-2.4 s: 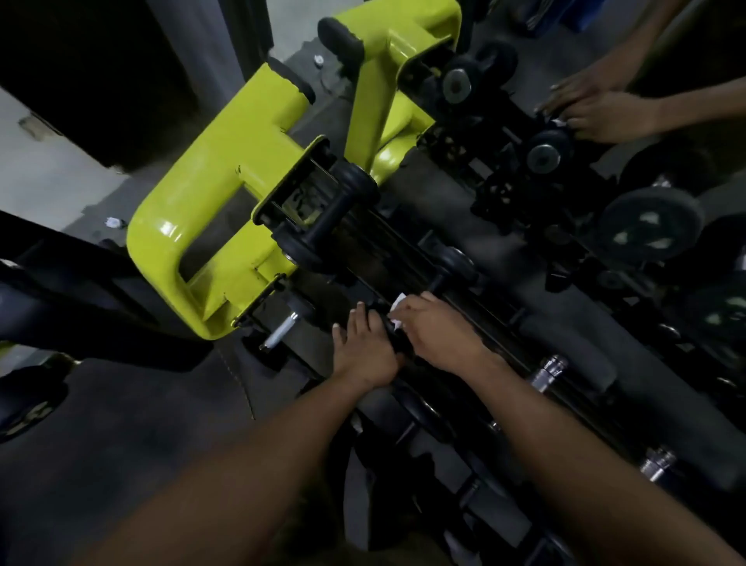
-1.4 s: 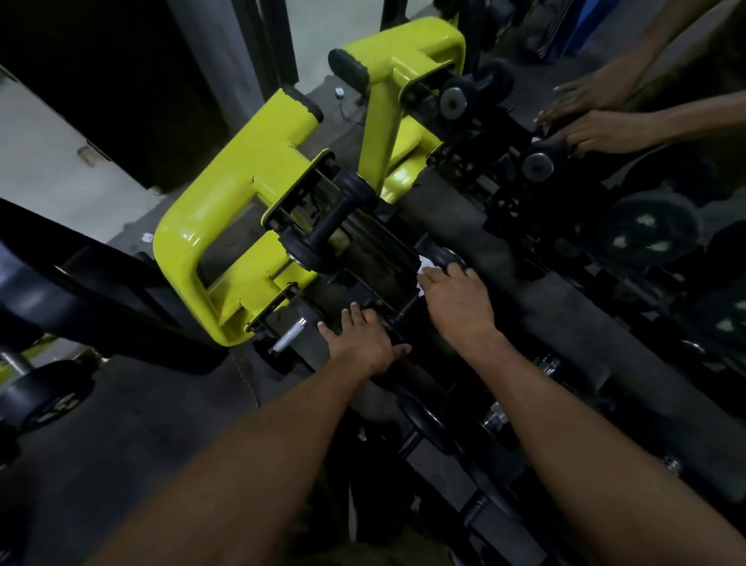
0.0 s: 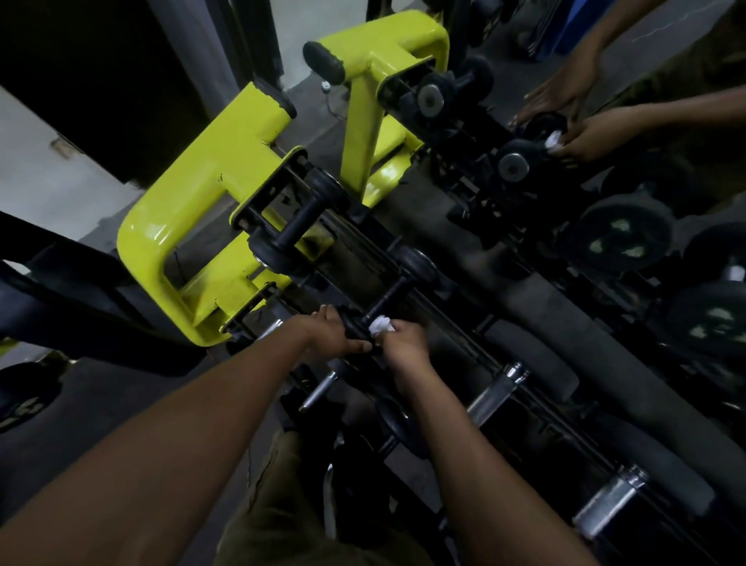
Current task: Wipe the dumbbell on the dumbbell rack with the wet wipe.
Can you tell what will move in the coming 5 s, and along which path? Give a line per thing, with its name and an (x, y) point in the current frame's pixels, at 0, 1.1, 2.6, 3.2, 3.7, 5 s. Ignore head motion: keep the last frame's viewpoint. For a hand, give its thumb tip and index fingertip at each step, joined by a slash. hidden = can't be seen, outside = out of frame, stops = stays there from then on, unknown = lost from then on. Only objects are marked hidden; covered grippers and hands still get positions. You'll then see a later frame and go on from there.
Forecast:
white wet wipe: (380, 326) (390, 280) (381, 331) (350, 287) (278, 221) (300, 203)
left hand: (373, 345)/(333, 305) (388, 354)/(337, 320) (378, 346)/(329, 301) (325, 322)/(273, 283) (288, 264)/(240, 226) (286, 259)/(245, 226)
right hand: (372, 335)/(364, 333) (381, 305)/(381, 299) (375, 338)/(373, 346) (352, 294)/(350, 293) (285, 216)/(278, 222) (308, 226)/(306, 198)

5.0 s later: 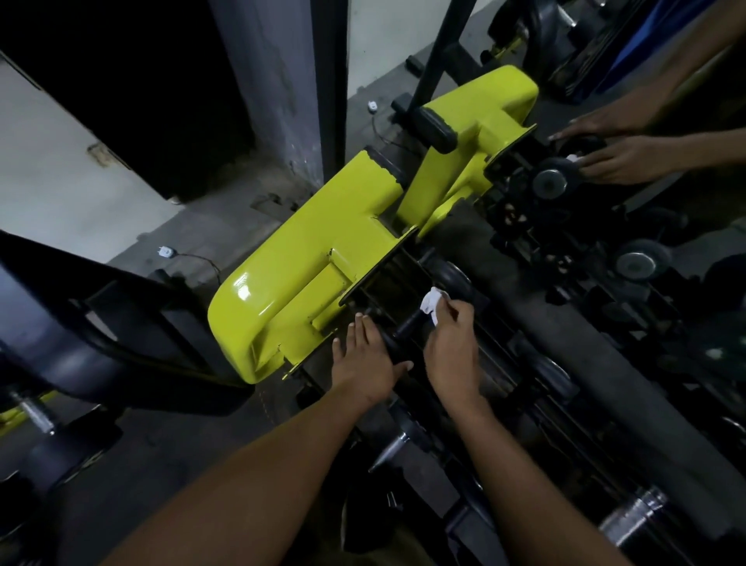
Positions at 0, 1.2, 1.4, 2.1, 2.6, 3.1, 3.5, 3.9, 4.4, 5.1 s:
white wet wipe: (432, 302) (410, 336) (399, 331) hidden hidden (406, 332) (445, 307) (417, 336) (421, 352) (441, 489)
left hand: (411, 357)/(361, 312) (408, 359)/(364, 312) (392, 365)/(362, 313) (410, 358)/(363, 312) (410, 358)/(365, 313) (406, 359)/(363, 312) (409, 358)/(362, 312) (410, 359)/(363, 312) (408, 364)/(363, 315) (394, 491)/(342, 446)
right hand: (443, 330)/(438, 297) (415, 342)/(412, 344) (403, 336)/(400, 330) (411, 292)/(417, 294) (391, 323)/(387, 324) (413, 338)/(408, 339) (433, 325)/(443, 307) (412, 347)/(406, 336) (424, 359)/(423, 351) (446, 495)/(446, 489)

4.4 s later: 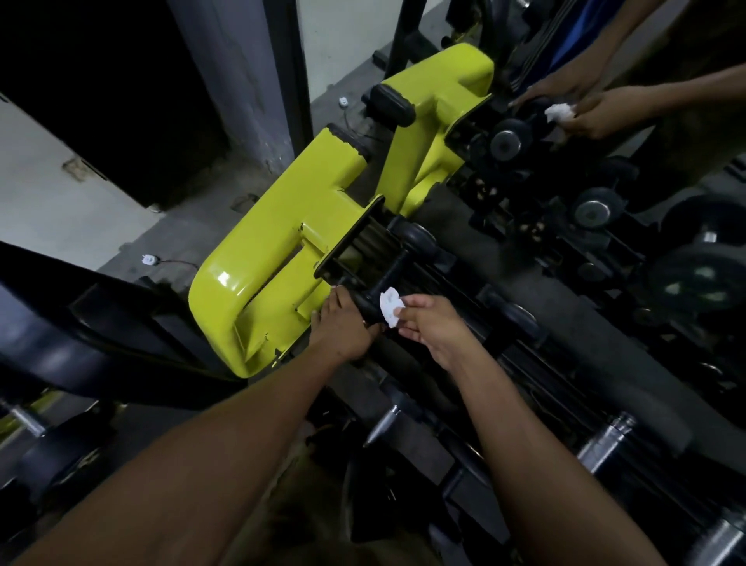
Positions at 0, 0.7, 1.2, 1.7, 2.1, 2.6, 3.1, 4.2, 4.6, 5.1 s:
white wet wipe: (392, 306) (418, 428) (338, 403) (309, 382) (316, 371) (305, 387) (320, 391) (333, 367) (324, 354) (319, 376)
left hand: (383, 322)/(336, 281) (377, 441)/(326, 407) (313, 436)/(269, 415) (317, 412)/(279, 379) stops
right hand: (395, 312)/(394, 305) (423, 432)/(423, 428) (336, 407)/(345, 409) (313, 387)/(305, 382) (321, 379)/(319, 371) (312, 398)/(307, 398) (318, 395)/(317, 387) (330, 377)/(335, 361) (327, 376)/(327, 354) (304, 388)/(298, 390)

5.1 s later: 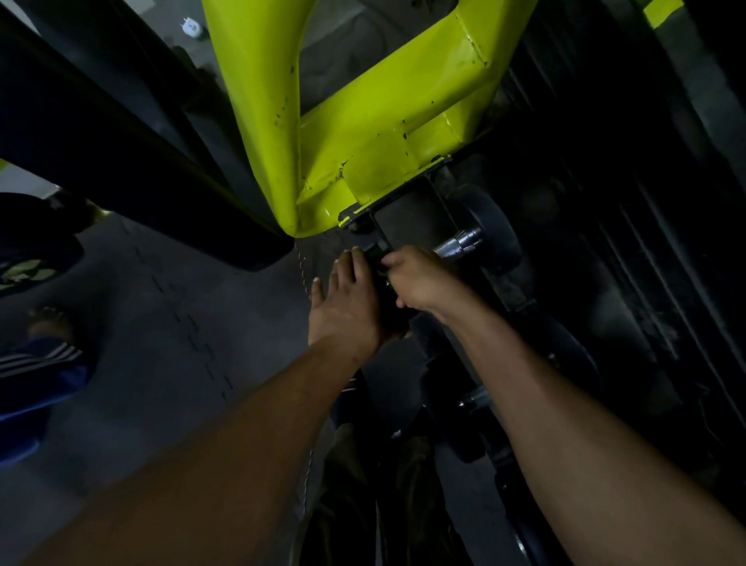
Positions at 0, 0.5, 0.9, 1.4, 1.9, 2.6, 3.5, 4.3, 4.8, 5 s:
white wet wipe: (424, 264) (402, 301) (410, 294) (444, 274) (433, 282) (416, 286) (424, 254) (391, 286) (420, 286) (465, 263)
right hand: (393, 275)/(378, 275) (402, 302)/(394, 296) (411, 315)/(400, 281) (431, 276)/(440, 268) (439, 270)/(436, 270) (404, 290)/(412, 286) (425, 272)/(431, 243) (400, 302)/(394, 291) (419, 298)/(425, 281) (449, 277)/(461, 257)

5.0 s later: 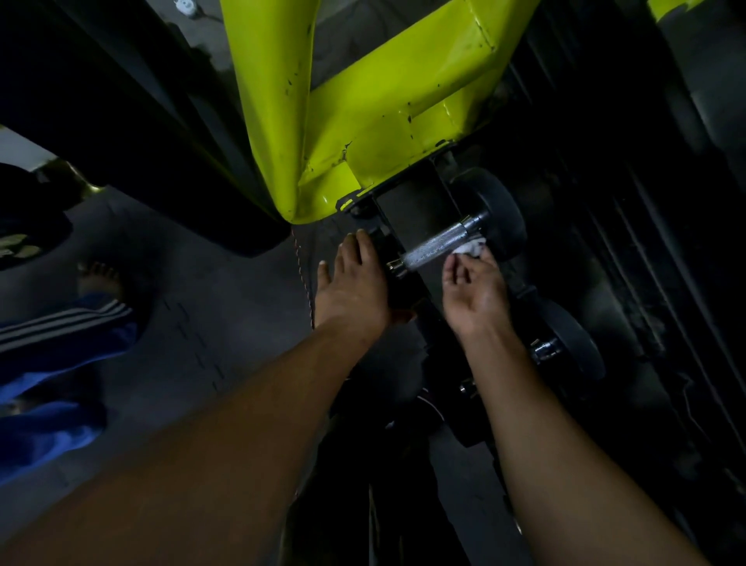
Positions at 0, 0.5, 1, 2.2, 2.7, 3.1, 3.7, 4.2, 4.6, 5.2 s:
white wet wipe: (470, 247) (414, 278) (495, 339) (473, 376) (478, 372) (487, 380) (465, 382) (465, 380) (536, 341) (538, 377)
left hand: (416, 316)/(355, 228) (414, 314)/(357, 228) (416, 328)/(342, 260) (483, 445)/(422, 360) stops
right hand: (453, 261)/(465, 242) (406, 282)/(401, 275) (492, 337)/(489, 343) (476, 399)/(469, 386) (483, 384)/(473, 375) (482, 390)/(485, 391) (476, 414)/(466, 402) (474, 418)/(460, 400) (533, 382)/(537, 365) (539, 387)/(538, 372)

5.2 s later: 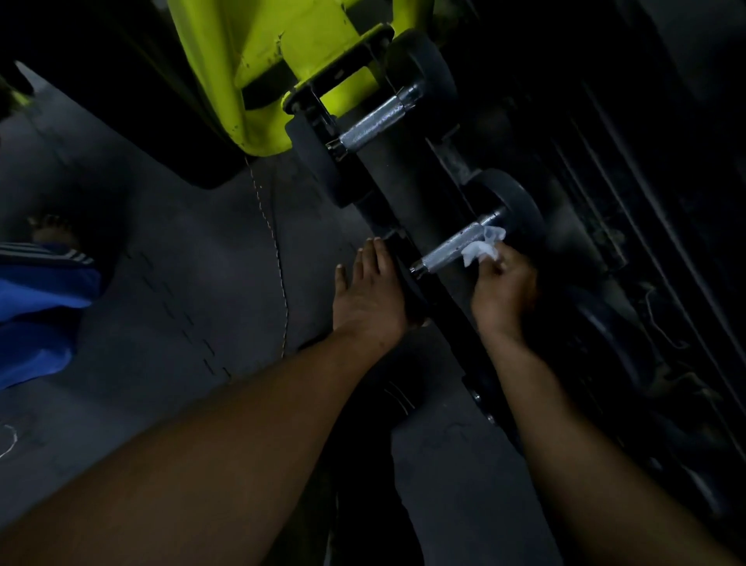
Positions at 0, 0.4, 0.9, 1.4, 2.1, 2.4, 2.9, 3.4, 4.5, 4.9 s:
white wet wipe: (483, 245) (475, 249) (450, 262) (438, 278) (410, 249) (416, 253) (425, 259) (431, 245) (453, 268) (475, 253)
right hand: (484, 253)/(483, 242) (477, 247)/(468, 238) (444, 277)/(441, 261) (431, 277)/(434, 276) (420, 264)/(411, 255) (415, 251)/(422, 248) (441, 246)/(440, 248) (448, 257)/(451, 251) (453, 264)/(452, 262) (465, 259)/(458, 243)

